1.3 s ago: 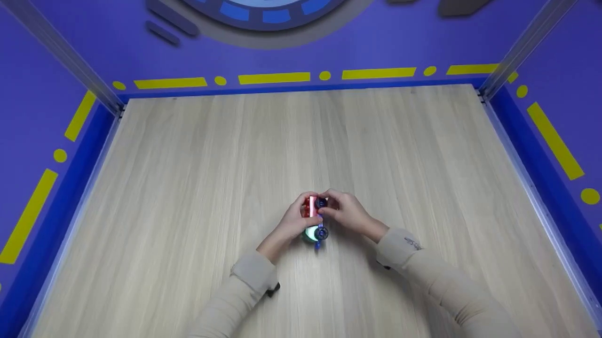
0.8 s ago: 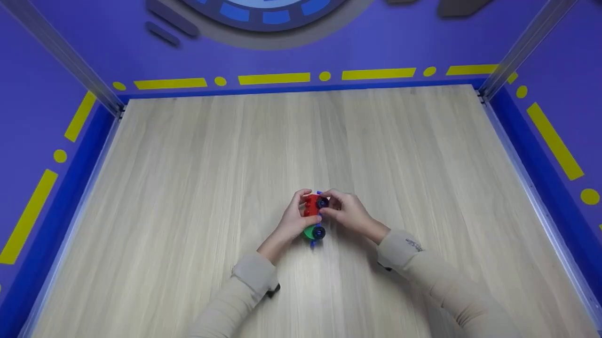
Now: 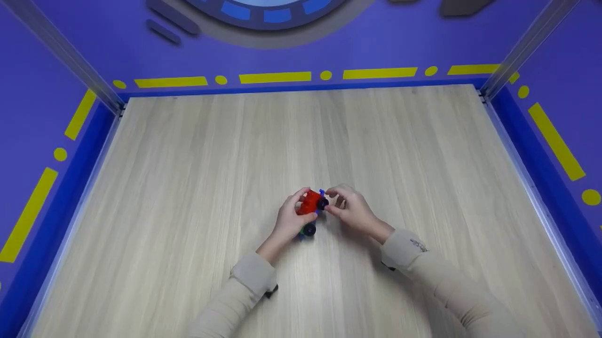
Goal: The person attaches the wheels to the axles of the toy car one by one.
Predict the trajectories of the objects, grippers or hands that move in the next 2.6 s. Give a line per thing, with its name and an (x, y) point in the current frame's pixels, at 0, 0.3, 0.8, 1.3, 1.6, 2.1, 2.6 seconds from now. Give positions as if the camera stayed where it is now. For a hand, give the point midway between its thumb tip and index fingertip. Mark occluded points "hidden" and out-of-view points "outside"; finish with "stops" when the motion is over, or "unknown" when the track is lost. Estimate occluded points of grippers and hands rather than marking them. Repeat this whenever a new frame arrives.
red and green toy car: (309, 212) (311, 210) (315, 213) (318, 211) (323, 206) (330, 190) (336, 177)
left hand: (317, 204) (319, 208) (323, 214) (324, 213) (322, 208) (325, 190) (328, 177)
right hand: (328, 205) (328, 204) (329, 210) (331, 211) (338, 206) (349, 192) (353, 177)

